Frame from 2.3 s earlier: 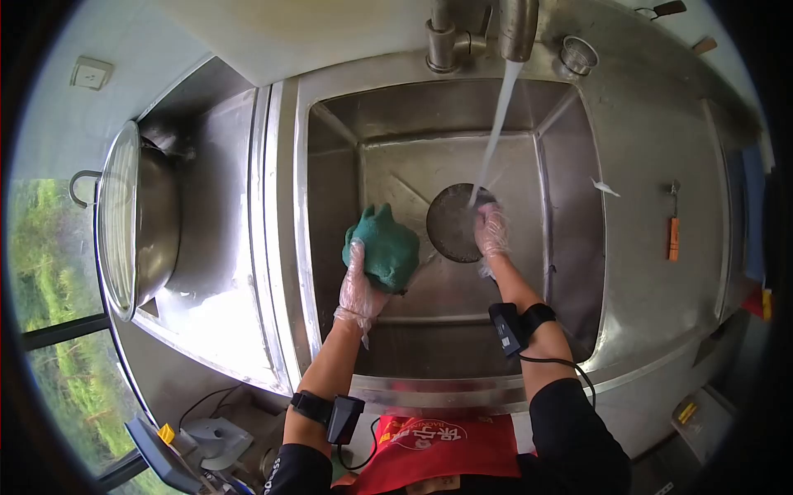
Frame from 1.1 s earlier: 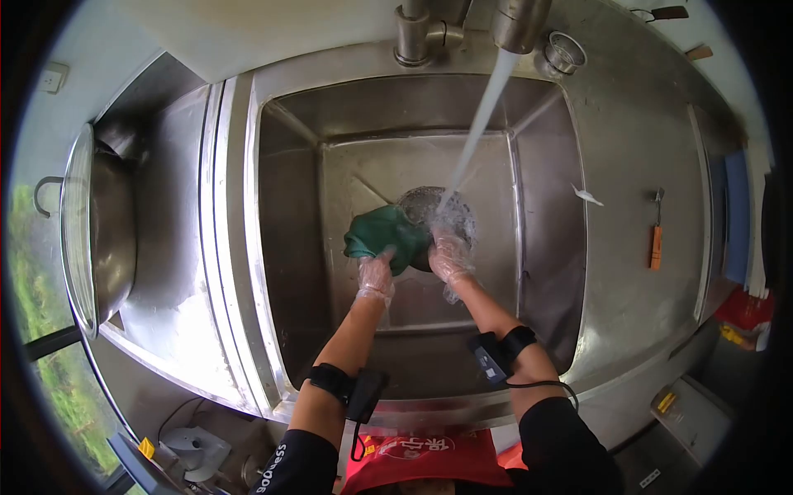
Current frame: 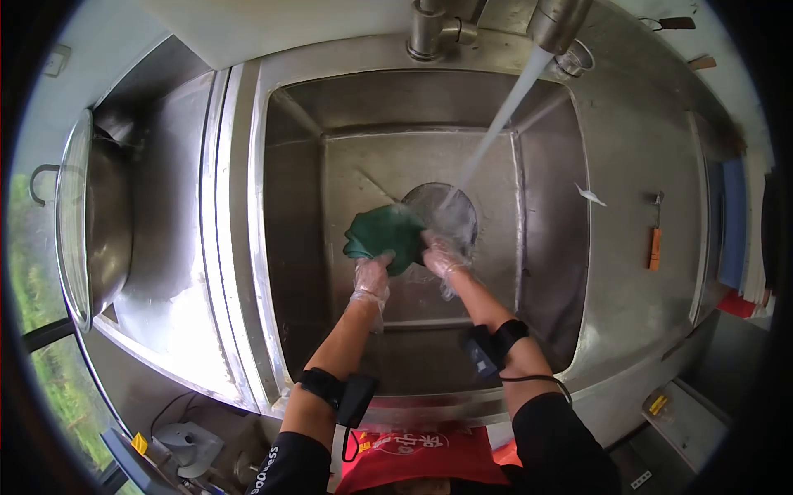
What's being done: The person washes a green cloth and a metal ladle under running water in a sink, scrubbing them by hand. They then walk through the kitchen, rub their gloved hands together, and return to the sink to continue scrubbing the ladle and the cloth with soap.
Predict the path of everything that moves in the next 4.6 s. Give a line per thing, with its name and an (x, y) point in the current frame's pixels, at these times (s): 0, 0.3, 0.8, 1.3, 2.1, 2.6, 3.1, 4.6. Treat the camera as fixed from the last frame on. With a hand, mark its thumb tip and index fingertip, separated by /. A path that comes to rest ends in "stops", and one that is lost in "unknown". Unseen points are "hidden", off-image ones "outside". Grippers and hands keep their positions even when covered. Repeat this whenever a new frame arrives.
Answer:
green cloth: (387, 236) (386, 235) (383, 244) (382, 246) (376, 246) (399, 241) (395, 249) (410, 238)
left hand: (389, 255)/(384, 244) (394, 257)/(386, 240) (389, 263)/(383, 246) (382, 268)/(378, 252) (383, 266)/(377, 245) (404, 269)/(399, 242) (393, 281)/(390, 266) (411, 262)/(399, 236)
right hand: (431, 248)/(427, 233) (419, 249)/(408, 231) (430, 236)/(421, 220) (429, 231)/(431, 228) (416, 233)/(420, 225) (425, 226)/(420, 221) (430, 246)/(424, 234) (431, 218)/(438, 216)

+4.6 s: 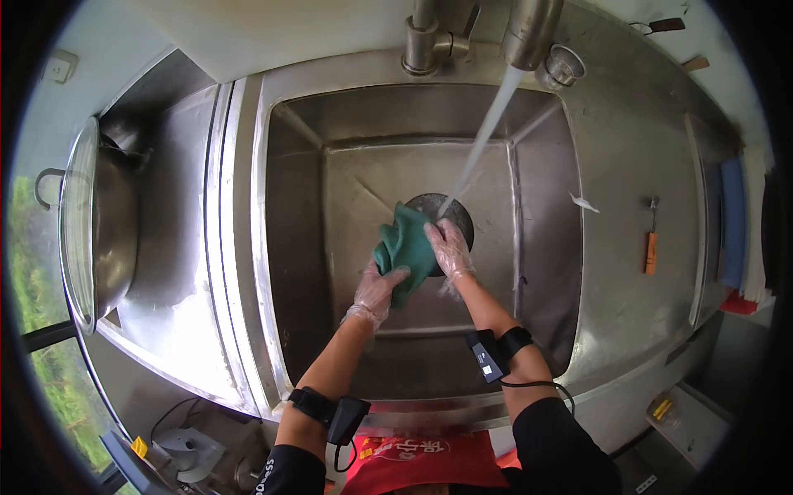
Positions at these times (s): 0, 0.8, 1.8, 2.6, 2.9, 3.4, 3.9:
green cloth: (406, 249) (424, 259) (386, 258) (387, 266) (396, 268) (391, 272) (385, 267)
left hand: (407, 272)/(396, 246) (401, 287)/(390, 261) (374, 252)/(387, 253) (341, 245)/(367, 241) (377, 267)/(384, 267) (384, 259)/(394, 257) (372, 267)/(379, 264)
right hand: (427, 229)/(434, 227) (450, 253)/(451, 230) (389, 300)/(366, 286) (427, 249)/(417, 234) (419, 234)/(413, 223) (407, 270)/(410, 259) (439, 243)/(440, 227)

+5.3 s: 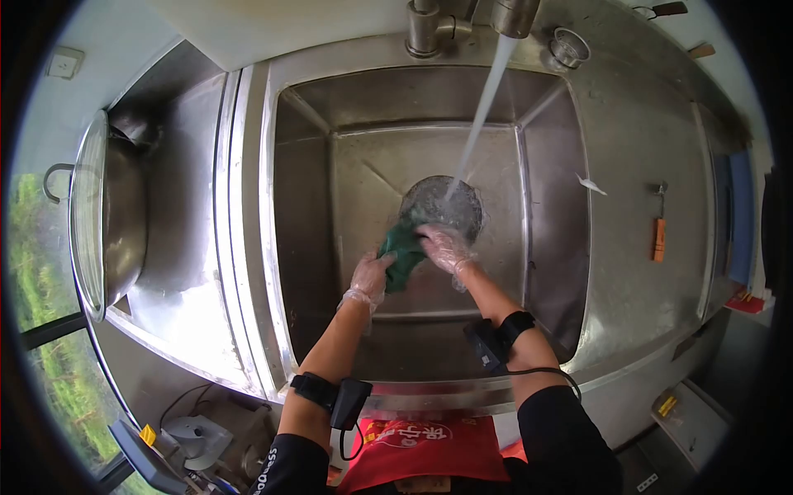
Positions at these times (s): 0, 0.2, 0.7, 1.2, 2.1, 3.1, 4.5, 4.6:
green cloth: (403, 251) (405, 251) (405, 250) (398, 254) (390, 234) (406, 225) (412, 254) (412, 255)
left hand: (394, 255)/(398, 248) (387, 258)/(389, 254) (388, 262)/(391, 257) (388, 264)/(389, 260) (370, 230)/(374, 221) (371, 233)/(377, 229) (402, 242)/(392, 237) (398, 244)/(389, 240)
right hand: (425, 243)/(420, 234) (436, 231)/(437, 221) (448, 213)/(453, 209) (429, 222)/(433, 221) (426, 231)/(431, 214) (450, 210)/(444, 202) (434, 240)/(433, 235) (442, 229)/(439, 224)

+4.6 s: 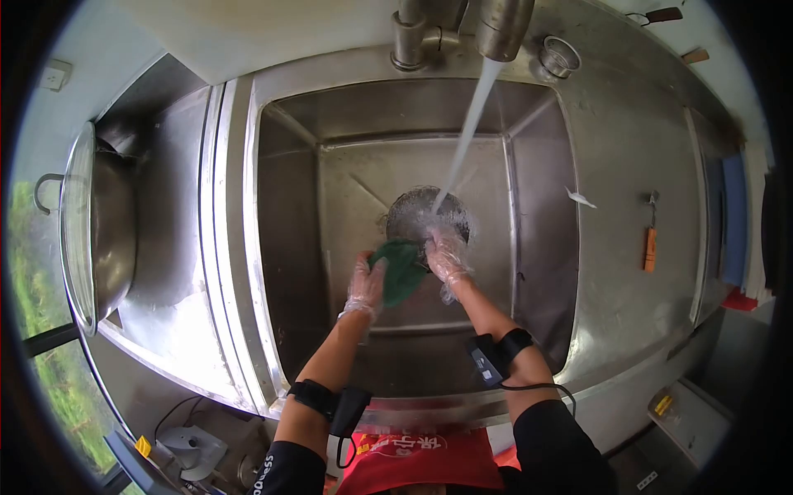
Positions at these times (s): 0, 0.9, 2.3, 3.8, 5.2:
green cloth: (399, 271) (394, 269) (396, 274) (400, 264) (378, 288)
left hand: (384, 261)/(375, 256) (380, 259)/(377, 254) (389, 279)/(390, 257) (382, 258)/(380, 256) (375, 297)/(374, 267)
right hand: (429, 243)/(426, 239) (424, 243)/(430, 237) (404, 248)/(414, 248) (415, 244)/(422, 222) (410, 250)/(407, 230)

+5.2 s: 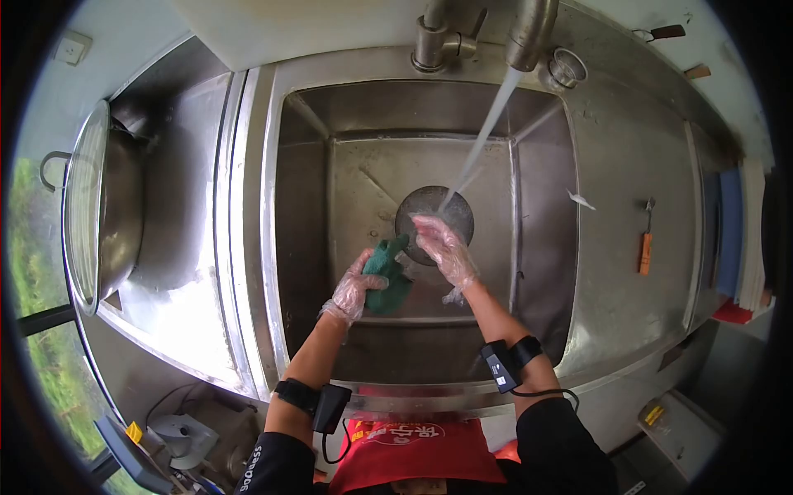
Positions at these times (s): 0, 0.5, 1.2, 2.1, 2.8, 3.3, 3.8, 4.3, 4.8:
left hand: (385, 284)/(385, 255) (384, 287)/(386, 263) (396, 256)/(396, 256) (393, 265)/(397, 254) (387, 254)/(399, 254) (390, 253)/(401, 253) (389, 254)/(390, 245) (393, 254)/(391, 247) (385, 252)/(387, 246)
right hand: (420, 240)/(417, 221) (425, 230)/(424, 227) (410, 239)/(401, 220) (415, 258)/(409, 233) (409, 258)/(410, 247) (414, 241)/(414, 239) (414, 240)/(413, 233) (400, 245)/(401, 242) (415, 229)/(414, 225)

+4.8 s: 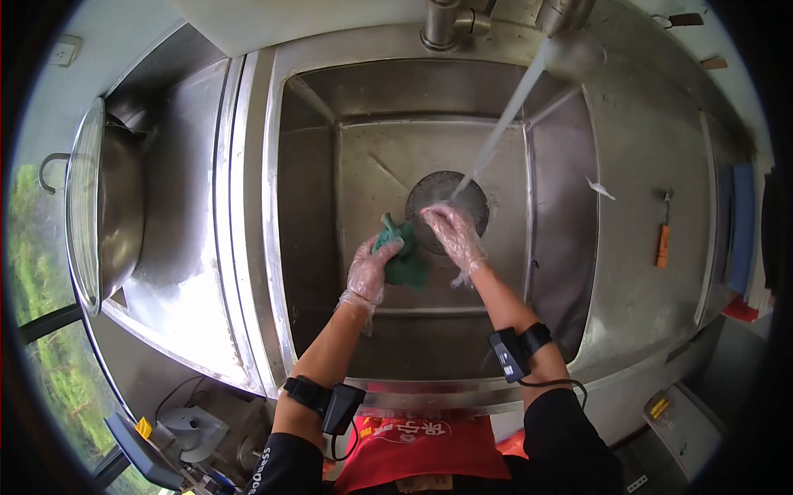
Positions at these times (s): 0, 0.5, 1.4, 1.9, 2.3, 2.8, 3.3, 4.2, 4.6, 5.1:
green cloth: (400, 254) (400, 255) (400, 257) (358, 295) (340, 324) (317, 352) (305, 368) (352, 402) (362, 409) (402, 401)
metal ladle: (447, 212) (447, 212) (447, 212) (447, 212) (450, 220) (493, 257) (509, 296) (473, 223) (518, 235) (510, 215)
left hand: (396, 243)/(398, 236) (386, 239)/(398, 230) (377, 237)/(396, 227) (331, 276)/(352, 263) (310, 308)/(332, 290) (283, 339)/(307, 314) (272, 350)/(296, 328) (305, 397)/(322, 360) (307, 409)/(322, 376) (360, 400)/(374, 357)
right hand: (428, 218)/(427, 213) (449, 208)/(452, 204) (443, 227)/(441, 218) (460, 255)/(483, 240) (468, 292)/(480, 299) (507, 310)/(518, 329) (559, 362)/(566, 345) (497, 295)/(489, 305) (512, 332)/(514, 336) (503, 290)/(525, 256)

